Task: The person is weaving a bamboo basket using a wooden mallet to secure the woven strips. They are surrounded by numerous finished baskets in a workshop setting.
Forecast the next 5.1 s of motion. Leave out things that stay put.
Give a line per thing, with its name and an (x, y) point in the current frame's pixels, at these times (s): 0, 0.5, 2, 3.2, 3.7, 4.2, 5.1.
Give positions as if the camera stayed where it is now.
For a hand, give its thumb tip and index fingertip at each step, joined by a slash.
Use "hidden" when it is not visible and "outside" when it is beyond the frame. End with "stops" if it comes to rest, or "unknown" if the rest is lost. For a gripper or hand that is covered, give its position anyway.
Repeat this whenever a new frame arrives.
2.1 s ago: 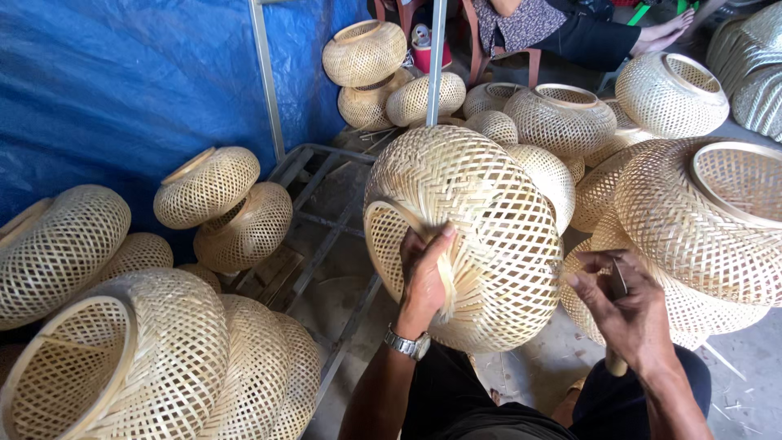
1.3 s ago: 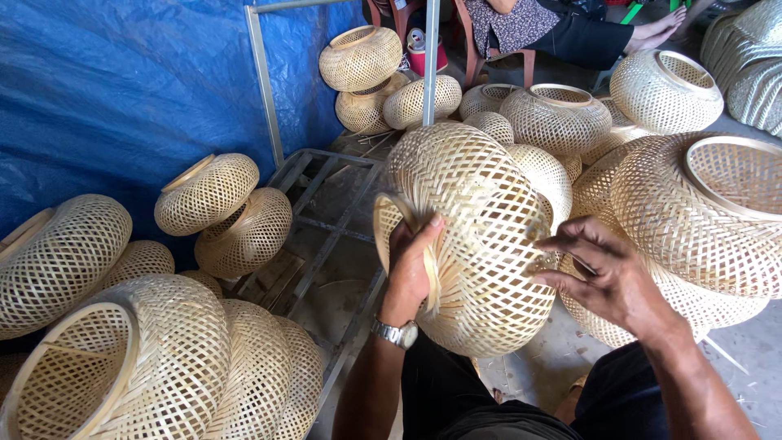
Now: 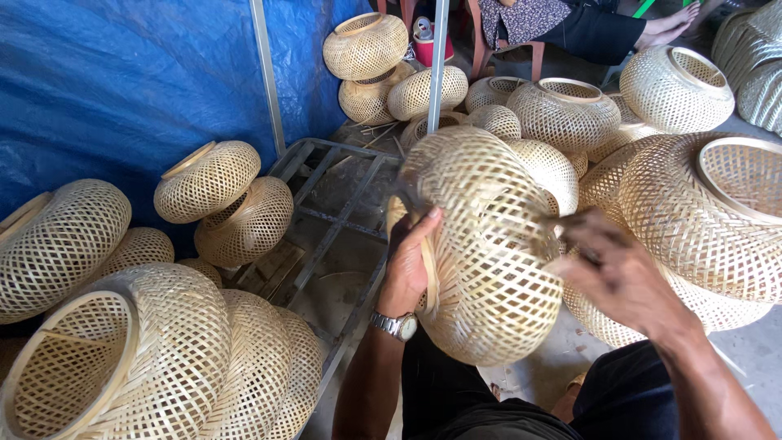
round woven bamboo basket: (479, 244) (433, 222) (453, 230) (446, 238) (442, 239) (455, 251) (462, 247)
knife with long wooden handle: (617, 271) (596, 309) hidden hidden hidden (586, 259) hidden
left hand: (434, 216)/(438, 206) (430, 223)/(425, 213) (445, 221)/(443, 210) (387, 218)/(393, 209) (396, 219)/(400, 204) (413, 211)/(424, 205) (418, 216)/(423, 206)
right hand: (564, 262)/(546, 231) (523, 277)/(541, 228) (534, 274)/(530, 261) (511, 290)/(517, 262) (514, 280)/(505, 266) (517, 293)/(482, 262) (513, 302)/(500, 263)

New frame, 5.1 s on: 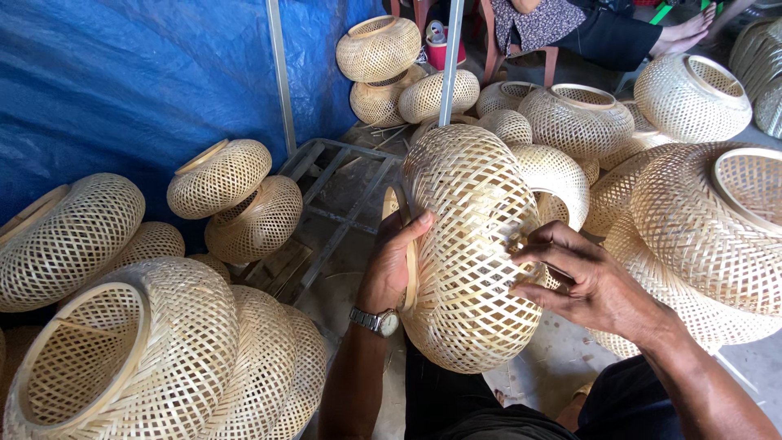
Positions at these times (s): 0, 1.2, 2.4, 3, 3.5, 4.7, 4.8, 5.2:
round woven bamboo basket: (469, 248) (469, 241) (469, 240) (470, 243) (474, 246) (454, 233) (448, 232) (441, 235)
knife with long wooden handle: hidden hidden hidden (600, 272) hidden (600, 310) (595, 311) (576, 321)
left hand: (426, 216)/(432, 207) (434, 224)/(437, 211) (442, 234)/(438, 212) (448, 228)/(446, 216) (440, 232)/(439, 222) (438, 247)/(430, 216) (442, 247)/(432, 216) (447, 258)/(434, 231)
right hand: (519, 305)/(507, 265) (521, 302)/(513, 271) (540, 285)/(528, 267) (518, 312)/(502, 271) (550, 273)/(533, 250) (540, 264)/(553, 260) (529, 263)/(543, 259) (503, 272)/(534, 224)

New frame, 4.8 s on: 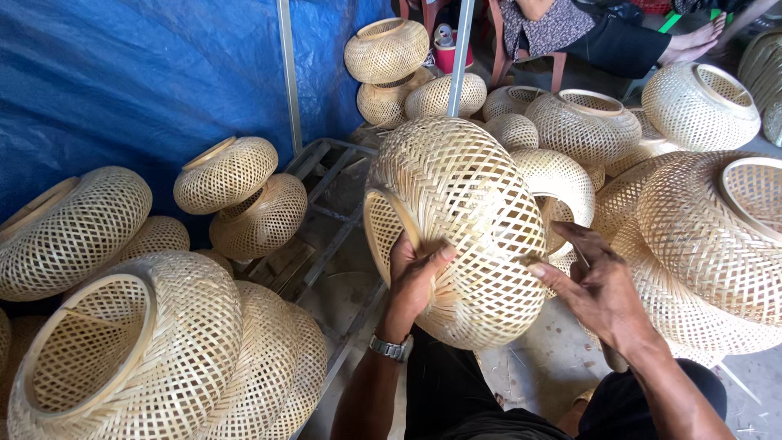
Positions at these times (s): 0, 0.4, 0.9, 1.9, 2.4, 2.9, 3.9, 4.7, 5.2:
round woven bamboo basket: (457, 233) (449, 237) (458, 244) (483, 247) (466, 238) (454, 234) (455, 241) stops
knife with long wooden handle: (602, 318) (582, 327) (587, 337) (632, 279) (613, 330) (583, 338) (601, 266) stops
left hand: (451, 248)/(441, 217) (455, 260)/(442, 233) (400, 249)/(425, 235) (491, 242)/(491, 225) (486, 264)/(477, 233) (477, 268)/(473, 242) (473, 263)/(472, 247) (470, 262)/(469, 244) (473, 261)/(470, 238)
right hand: (537, 268)/(550, 264) (510, 275)/(542, 229) (528, 293)/(553, 243) (553, 297)/(533, 269) (551, 281)/(566, 241) (518, 292)/(545, 248) (512, 288)/(498, 241) (510, 291)/(493, 249) (510, 292)/(491, 250)

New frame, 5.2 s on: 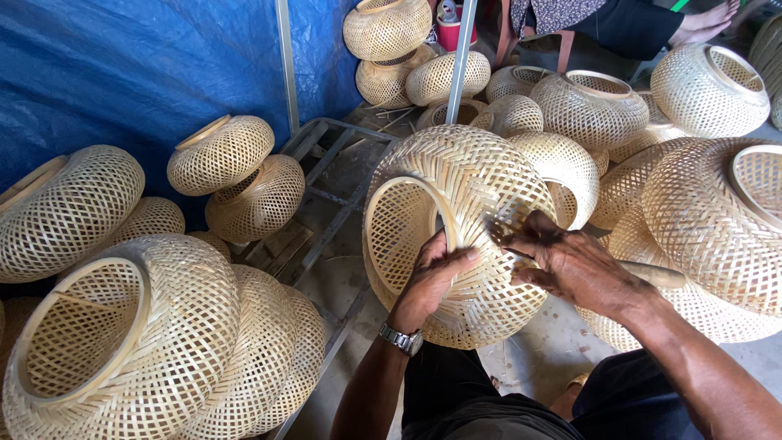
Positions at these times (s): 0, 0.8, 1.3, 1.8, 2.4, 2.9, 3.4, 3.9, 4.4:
round woven bamboo basket: (461, 236) (464, 237) (470, 233) (479, 232) (479, 229) (478, 225) (487, 234) (483, 238) (464, 232)
knife with long wooden handle: (613, 265) (610, 278) hidden hidden hidden (637, 249) (621, 277) (606, 303) (592, 328)
left hand: (477, 254)/(474, 230) (481, 259)/(473, 224) (469, 266)/(463, 222) (470, 271)/(473, 226) (464, 273)/(463, 221) (455, 277)/(464, 226) (450, 272)/(459, 223) (449, 275)/(453, 227) (457, 287)/(455, 241)
right hand: (514, 286)/(496, 242) (518, 287)/(503, 245) (558, 285)/(556, 241) (540, 303)/(529, 249) (569, 263)/(558, 244) (579, 253)/(560, 246) (555, 298)/(553, 246) (551, 293)/(552, 238) (517, 294)/(549, 220)

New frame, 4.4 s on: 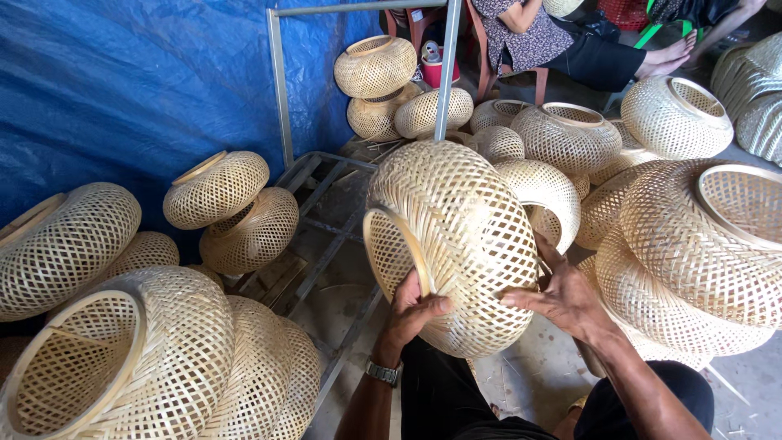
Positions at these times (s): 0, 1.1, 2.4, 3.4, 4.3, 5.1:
round woven bamboo basket: (452, 248) (478, 236) (434, 253) (425, 206) (442, 195) (439, 214)
knife with long wooden handle: (579, 335) hidden (544, 347) (573, 398) (583, 381) (587, 308)
left hand: (448, 301)/(444, 257) (407, 207)/(427, 202) (402, 281)/(402, 259) (437, 183)/(441, 183) (447, 164)/(453, 152) (433, 166)/(439, 149)
right hand: (505, 305)/(532, 234) (526, 301)/(537, 264) (517, 324)/(533, 267) (567, 357)/(555, 354) (588, 331)/(567, 330) (527, 288)/(565, 234)

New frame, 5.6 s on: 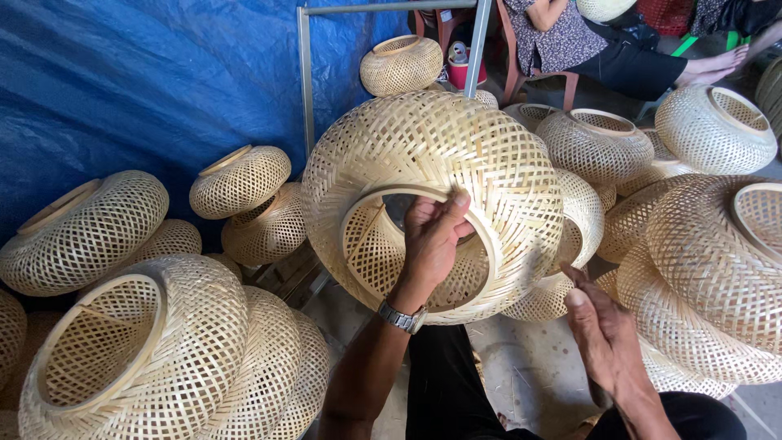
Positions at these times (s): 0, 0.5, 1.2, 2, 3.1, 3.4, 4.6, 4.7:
round woven bamboo basket: (431, 207) (441, 253) (439, 253) (437, 246) (439, 242) stops
knife with long wooden handle: (593, 342) (568, 335) (568, 333) (555, 323) (620, 300) (642, 274) (619, 241) (618, 238)
left hand: (459, 198)/(464, 188) (439, 223)/(444, 207) (466, 261)/(461, 243) (477, 269)/(469, 250) (485, 276)/(459, 236) (488, 273)/(462, 232) (493, 276)/(469, 232) (493, 278)/(468, 233)
right hand: (575, 296)/(575, 269) (518, 311)/(553, 252) (525, 298)/(565, 254) (517, 281)/(542, 245) (557, 291)/(549, 269) (578, 267)/(560, 248) (554, 255)/(536, 252) (554, 258)/(543, 253)

